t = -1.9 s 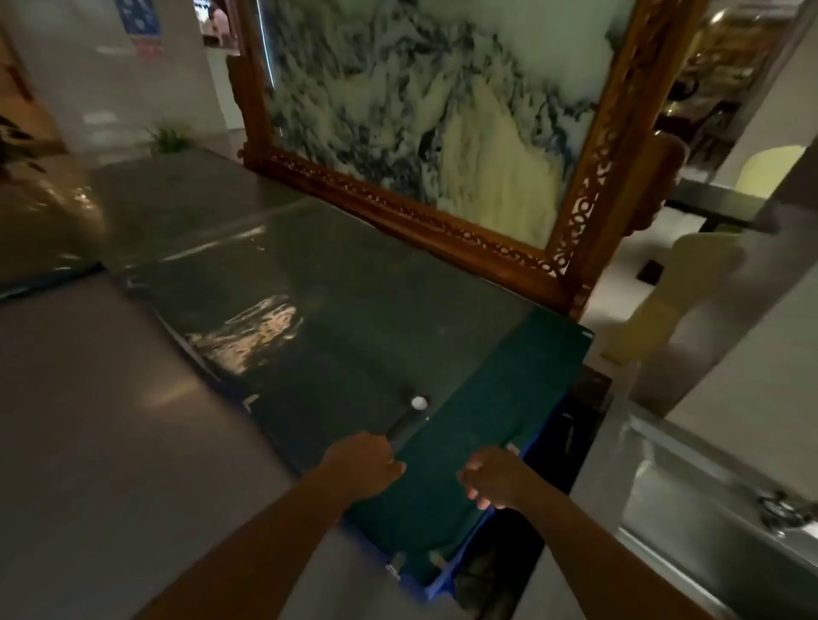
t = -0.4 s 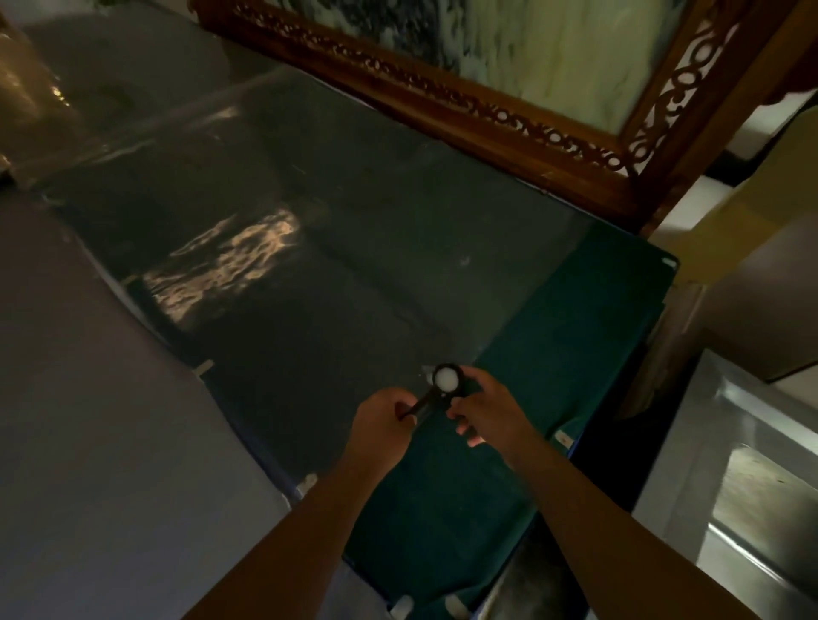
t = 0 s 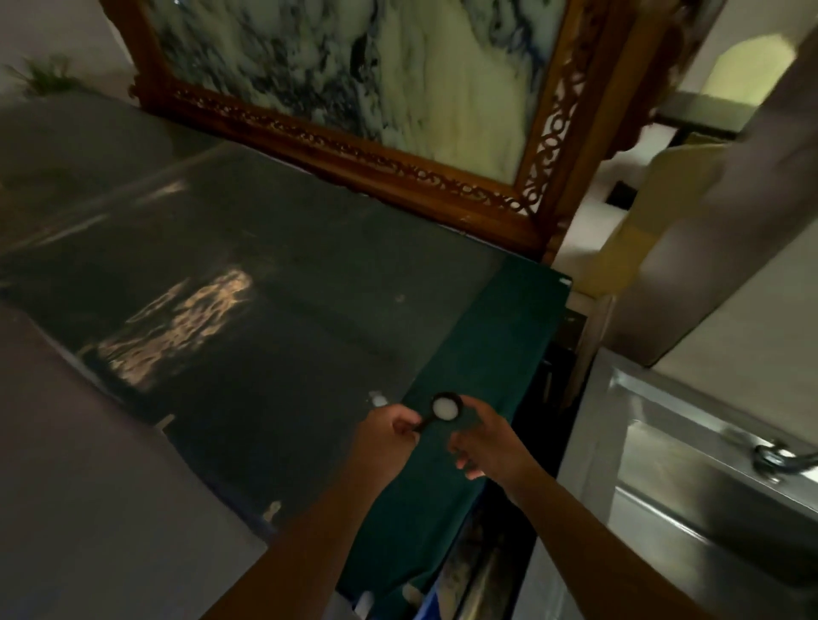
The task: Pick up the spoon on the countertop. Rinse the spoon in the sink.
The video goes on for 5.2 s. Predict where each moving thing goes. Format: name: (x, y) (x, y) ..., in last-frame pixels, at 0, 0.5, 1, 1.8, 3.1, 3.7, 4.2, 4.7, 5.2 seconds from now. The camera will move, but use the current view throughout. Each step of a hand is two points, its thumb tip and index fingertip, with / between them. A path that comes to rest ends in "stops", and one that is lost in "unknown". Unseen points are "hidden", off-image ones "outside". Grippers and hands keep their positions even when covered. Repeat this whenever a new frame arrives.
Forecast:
dark long-handled measuring spoon: (413, 430) (588, 468) outside (753, 524) (751, 514) (752, 509) (750, 509) (763, 513) (790, 513)
chrome faucet handle: (767, 459) (767, 459) (767, 459) (791, 465) (790, 460) (802, 457) (813, 458) outside outside
left hand: (411, 437)/(418, 428) (579, 477)/(599, 470) outside (748, 525)/(760, 520) (745, 514)/(767, 515) (747, 510)/(766, 507) (745, 511)/(763, 509) (757, 516)/(772, 509) (787, 519)/(793, 511)
right hand: (453, 442)/(454, 403) (657, 511)/(651, 456) outside outside (786, 446)/(784, 449) (788, 447)/(798, 453) (785, 450)/(792, 449) outside/(760, 490) outside/(815, 474)

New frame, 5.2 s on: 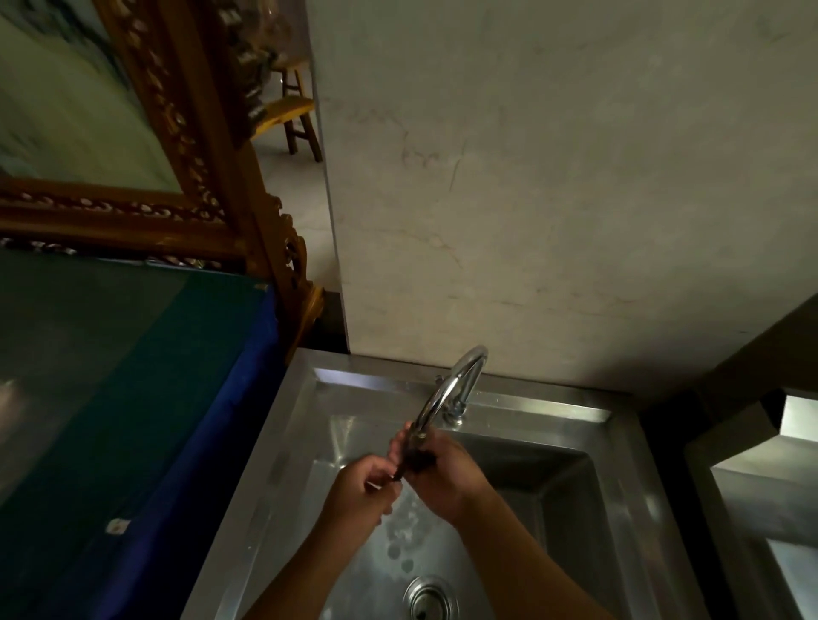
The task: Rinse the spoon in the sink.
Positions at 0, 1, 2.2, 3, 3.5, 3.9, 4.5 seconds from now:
dark long-handled measuring spoon: (390, 482) (402, 517) (400, 488) (406, 466) (376, 530) (367, 519) (376, 521)
left hand: (394, 487)/(398, 476) (407, 450)/(409, 489) (407, 461)/(421, 467) (406, 485)/(418, 486) (398, 483)/(410, 502) (395, 484)/(400, 510) (397, 474)/(401, 495)
right hand: (413, 435)/(403, 433) (412, 450)/(401, 453) (426, 419)/(414, 420) (432, 398)/(423, 403) (399, 470)/(387, 465) (413, 460)/(410, 461) (404, 460)/(389, 445)

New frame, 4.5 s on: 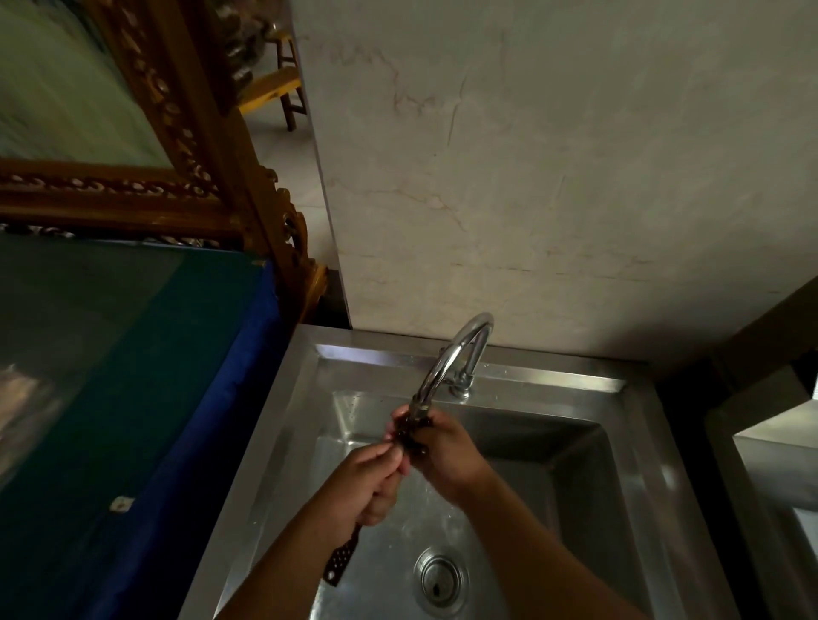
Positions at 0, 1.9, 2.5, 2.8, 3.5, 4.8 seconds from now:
dark long-handled measuring spoon: (380, 496) (396, 504) (380, 523) (382, 577) outside outside
left hand: (400, 448)/(404, 469) (420, 453)/(425, 467) (416, 475)/(429, 495) (442, 531)/(446, 551) outside outside
right hand: (407, 434)/(391, 419) (437, 377)/(436, 364) (429, 423)/(421, 424) (448, 472)/(426, 495) outside outside

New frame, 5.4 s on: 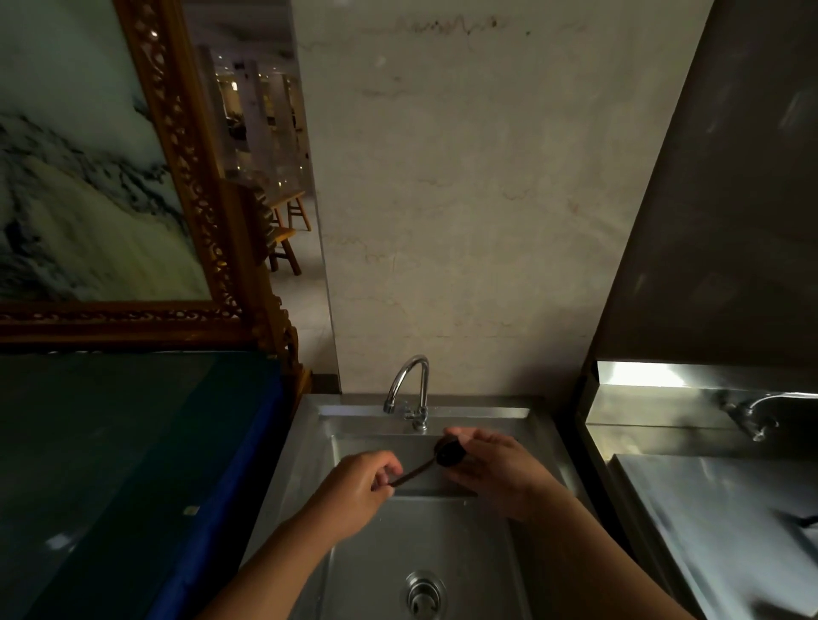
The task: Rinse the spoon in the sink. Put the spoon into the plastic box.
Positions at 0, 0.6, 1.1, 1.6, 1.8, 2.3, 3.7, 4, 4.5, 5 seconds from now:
dark long-handled measuring spoon: (399, 481) (422, 470) (393, 463) (363, 493) (291, 525) outside hidden hidden hidden hidden
left hand: (393, 488)/(403, 478) (418, 434)/(422, 435) (367, 440)/(370, 436) (338, 490)/(339, 484) (263, 528)/(264, 520) outside unknown
right hand: (458, 442)/(446, 433) (427, 418)/(418, 414) (431, 494)/(429, 494) (417, 507)/(411, 511) (338, 533)/(335, 531) outside unknown

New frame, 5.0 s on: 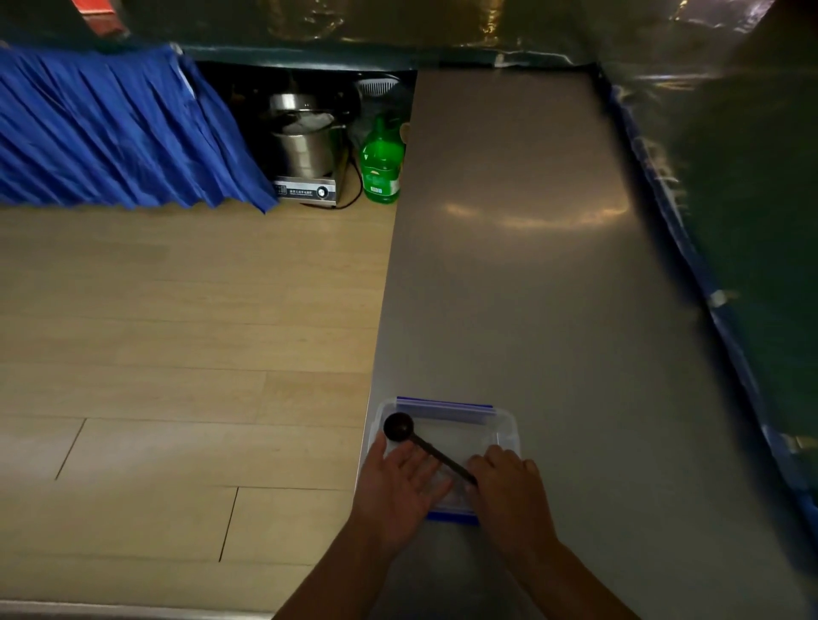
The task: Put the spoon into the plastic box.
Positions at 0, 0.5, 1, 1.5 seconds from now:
left hand: (394, 429)/(430, 438) (403, 429)/(430, 438) (416, 435)/(435, 443) (430, 438)/(446, 449)
right hand: (467, 478)/(466, 469) (469, 478)/(466, 466) (475, 471)/(471, 461) (468, 504)/(477, 483)

